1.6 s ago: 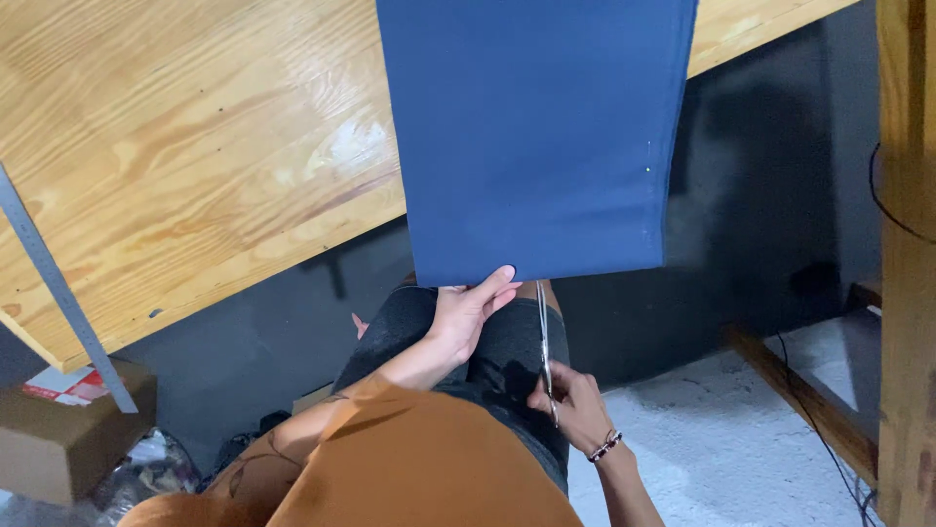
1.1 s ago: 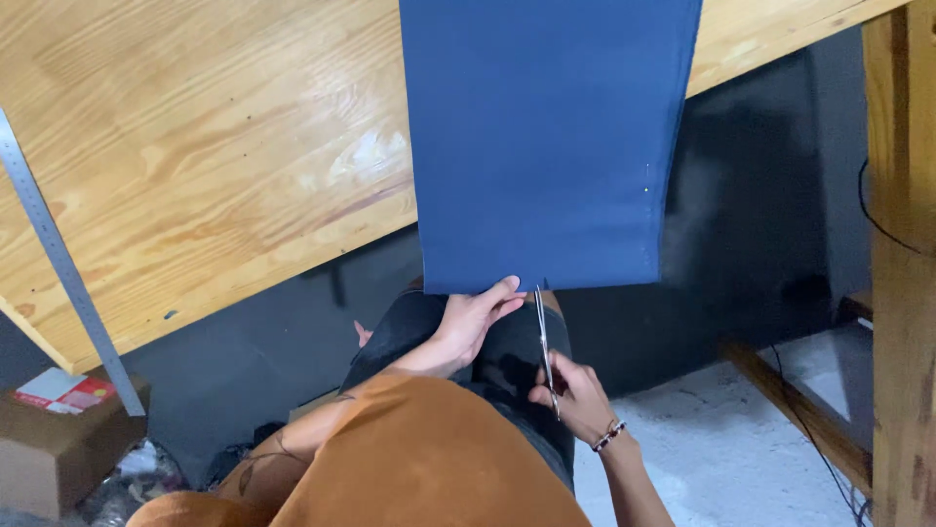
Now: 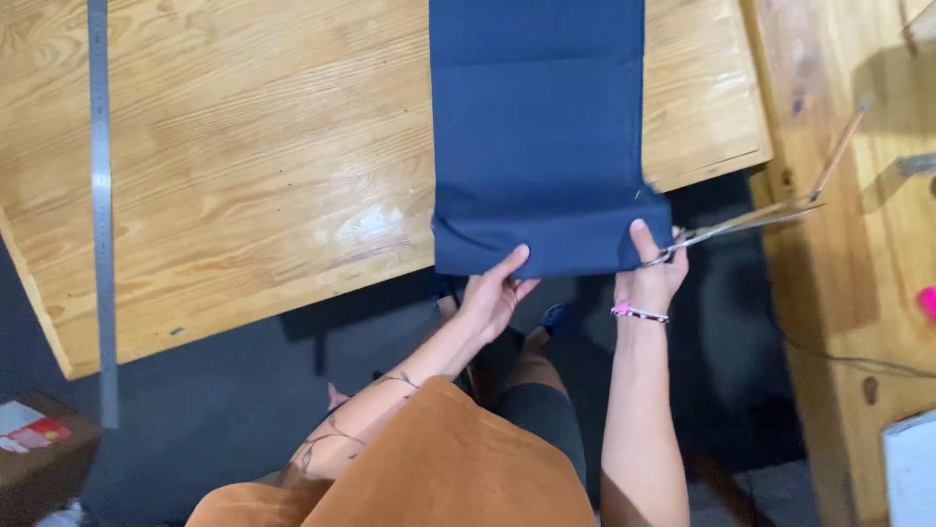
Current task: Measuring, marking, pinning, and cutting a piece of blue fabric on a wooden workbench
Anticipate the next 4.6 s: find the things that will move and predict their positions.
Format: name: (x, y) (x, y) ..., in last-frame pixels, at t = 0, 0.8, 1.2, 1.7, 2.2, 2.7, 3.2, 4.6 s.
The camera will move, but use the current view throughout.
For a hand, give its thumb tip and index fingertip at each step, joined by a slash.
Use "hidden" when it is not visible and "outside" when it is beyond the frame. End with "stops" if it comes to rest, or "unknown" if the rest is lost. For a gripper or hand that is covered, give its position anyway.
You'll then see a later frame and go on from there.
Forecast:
long folded blue fabric: (538, 102) (493, 118) (432, 91) (382, 77) (423, 48) (437, 42) (428, 64) (428, 64)
silver scissors: (717, 230) (778, 255) (849, 239) (870, 244) (870, 244) (870, 244) (870, 244) hidden
small clear plastic pin container: hidden outside outside outside (490, 154) (474, 122) (520, 87) (550, 108)
left hand: (526, 249)/(521, 250) (440, 329)/(443, 342) (360, 321)/(360, 337) (252, 297)/(242, 306) (405, 221)/(365, 171) (455, 135)/(477, 107) (527, 117)/(516, 80) (343, 248)/(336, 240)
right hand: (631, 215)/(661, 228) (739, 277)/(761, 299) (835, 269)/(839, 277) (919, 158)/outside (511, 154)/(518, 109) (493, 119)/(480, 105) (535, 71)/(527, 59) outside

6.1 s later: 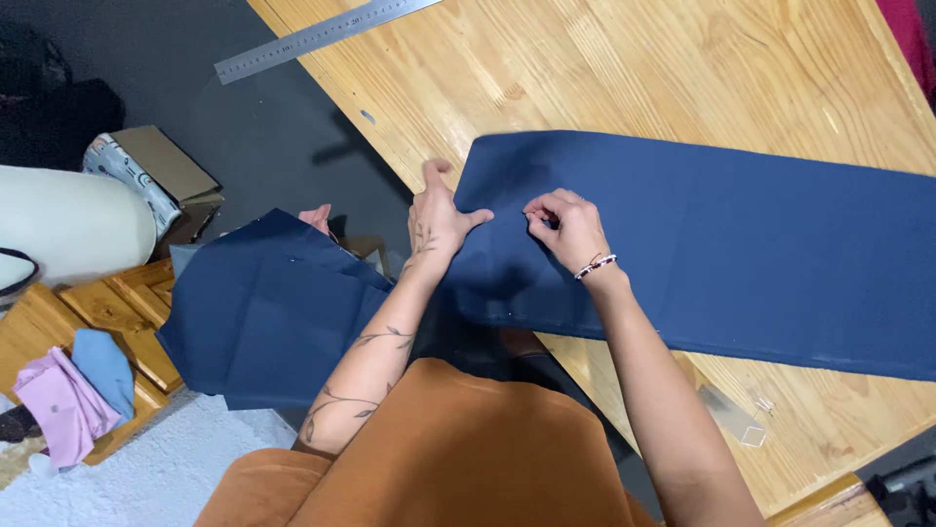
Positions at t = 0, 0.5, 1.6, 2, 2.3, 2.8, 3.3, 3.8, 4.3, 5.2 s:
sewing pin: (525, 215) (525, 211) (543, 221) stops
sewing pin: hidden hidden hidden hidden (816, 317) (728, 233) stops
left hand: (489, 217)/(447, 169) (488, 202)/(478, 201) (456, 198)/(439, 202) (450, 204)/(425, 170) (635, 282)/(647, 260) (702, 274)/(699, 243) (700, 277)/(699, 241) (707, 285)/(705, 241) (726, 288)/(726, 245) (723, 288)/(725, 245)
right hand: (530, 218)/(529, 215) (527, 213)/(526, 209) (764, 421)/(781, 421) (744, 416)/(757, 416) (813, 311)/(823, 308) (729, 238)/(731, 232) stops

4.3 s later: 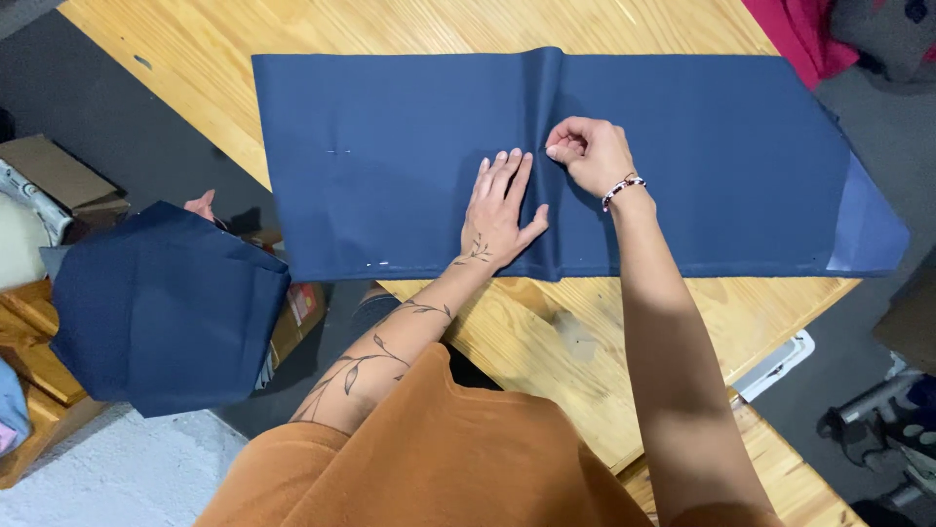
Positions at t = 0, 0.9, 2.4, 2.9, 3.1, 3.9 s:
long folded blue fabric: (556, 168) (559, 169) (554, 171) (587, 166) stops
left hand: (545, 204)/(530, 156) (544, 205)/(533, 157) (544, 205)/(530, 157) (538, 214)/(524, 157) (533, 215)/(532, 164) (529, 216)/(531, 166)
right hand: (552, 154)/(550, 147) (552, 154)/(549, 148) (541, 151)/(580, 140) (644, 211)/(664, 205) (643, 324)/(663, 320) (628, 326)/(630, 330)

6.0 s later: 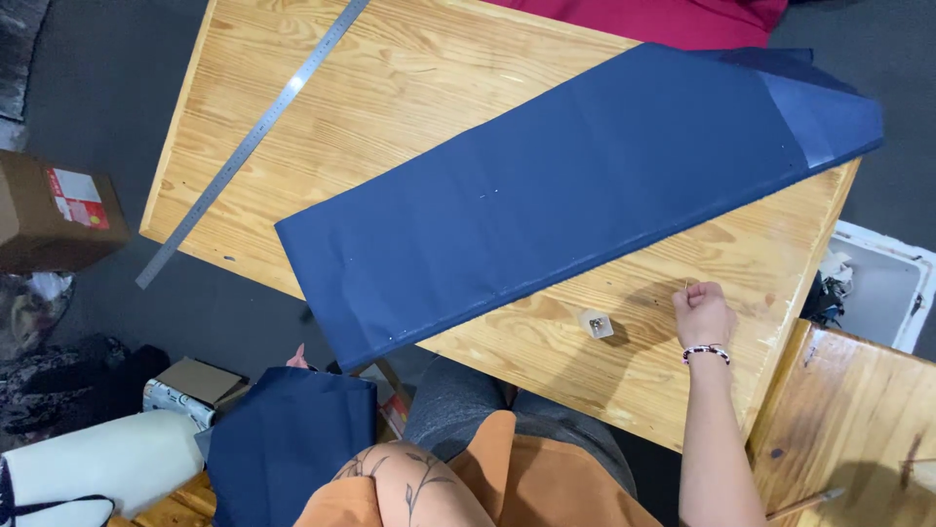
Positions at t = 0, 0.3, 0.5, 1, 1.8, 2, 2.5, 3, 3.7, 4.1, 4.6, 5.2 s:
long folded blue fabric: (563, 186) (563, 186) (563, 186) (563, 186) (563, 186) (563, 186) (563, 186) (563, 186) (537, 179) (535, 175) (537, 195) (535, 174)
sewing pin: (686, 285) (684, 280) (668, 244) (620, 133) (626, 125) (623, 125) (632, 128) (629, 130) (620, 132) (620, 130) hidden hidden
right hand: (683, 295)/(688, 297) (683, 292)/(690, 295) (703, 252)/(707, 253) (627, 128)/(623, 127) (634, 129)/(630, 124) (634, 127)/(630, 123) (633, 126)/(637, 126) (634, 128)/(633, 127) (628, 130)/(624, 124) (685, 125)/(686, 116) (732, 310)/(727, 313) outside

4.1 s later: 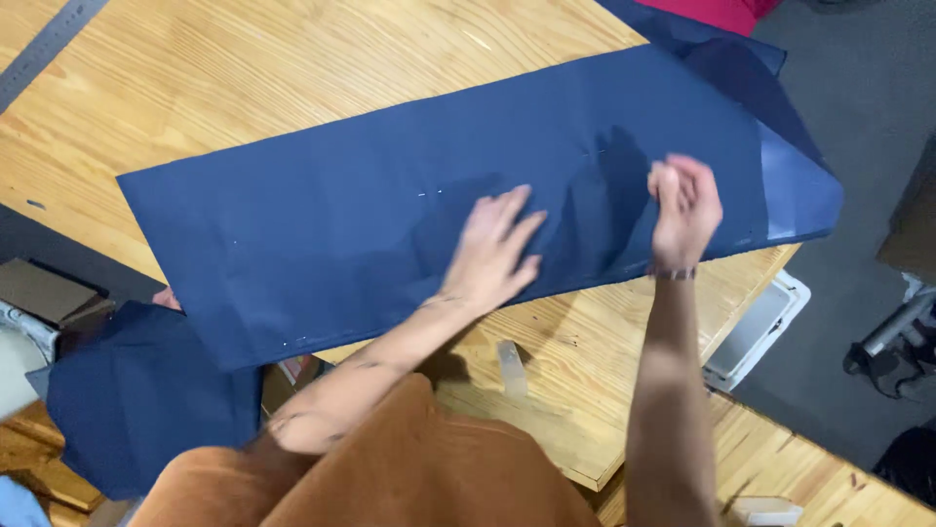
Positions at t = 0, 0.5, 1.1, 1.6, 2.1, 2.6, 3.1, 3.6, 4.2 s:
long folded blue fabric: (483, 193) (481, 189) (483, 156) (481, 195) (440, 239) (340, 280) (126, 266) stops
silver scissors: hidden hidden outside (533, 526) (460, 476) (378, 418) (216, 395) (211, 377) (212, 343)
left hand: (531, 257)/(539, 211) (232, 276)/(201, 261) (176, 213)/(135, 199) (175, 216)/(168, 209) (200, 324)/(213, 321) (239, 327)/(266, 308) (207, 296)/(271, 288) (189, 290)/(259, 280) (192, 283)/(223, 316)
right hand: (663, 172)/(667, 161) (645, 367)/(640, 366) outside unknown

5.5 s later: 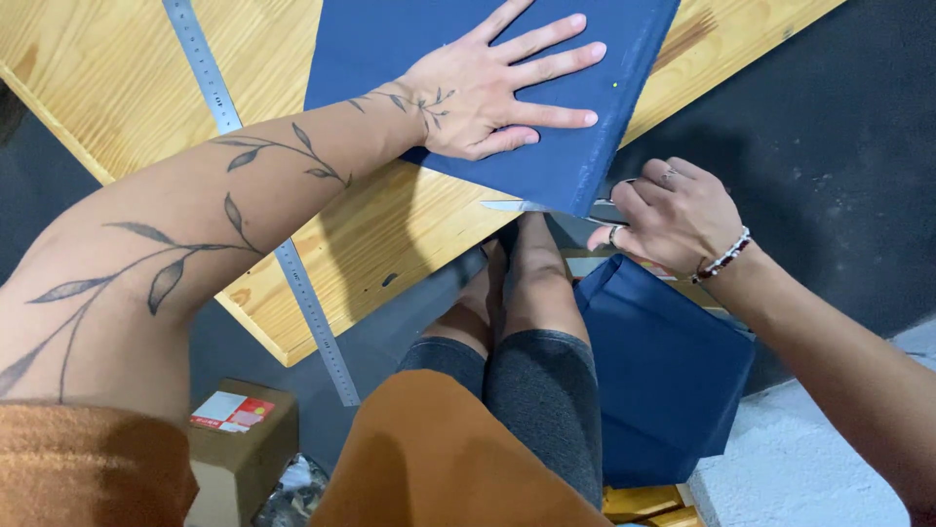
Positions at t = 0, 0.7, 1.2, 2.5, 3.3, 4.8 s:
long folded blue fabric: (497, 73) (497, 73) (501, 75) (537, 84) stops
silver scissors: (585, 212) (582, 225) (549, 215) (486, 204) (457, 199) (540, 305)
left hand: (538, 137)/(599, 117) (554, 156)/(614, 132) (539, 155)/(599, 120) (471, 128)/(525, 97) (465, 130)/(523, 99) (403, 171)/(395, 121)
right hand: (588, 240)/(637, 213) (583, 232)/(629, 218) (570, 241)/(618, 221) (509, 231)/(553, 209) (471, 235)/(522, 199) (502, 355)/(522, 348)

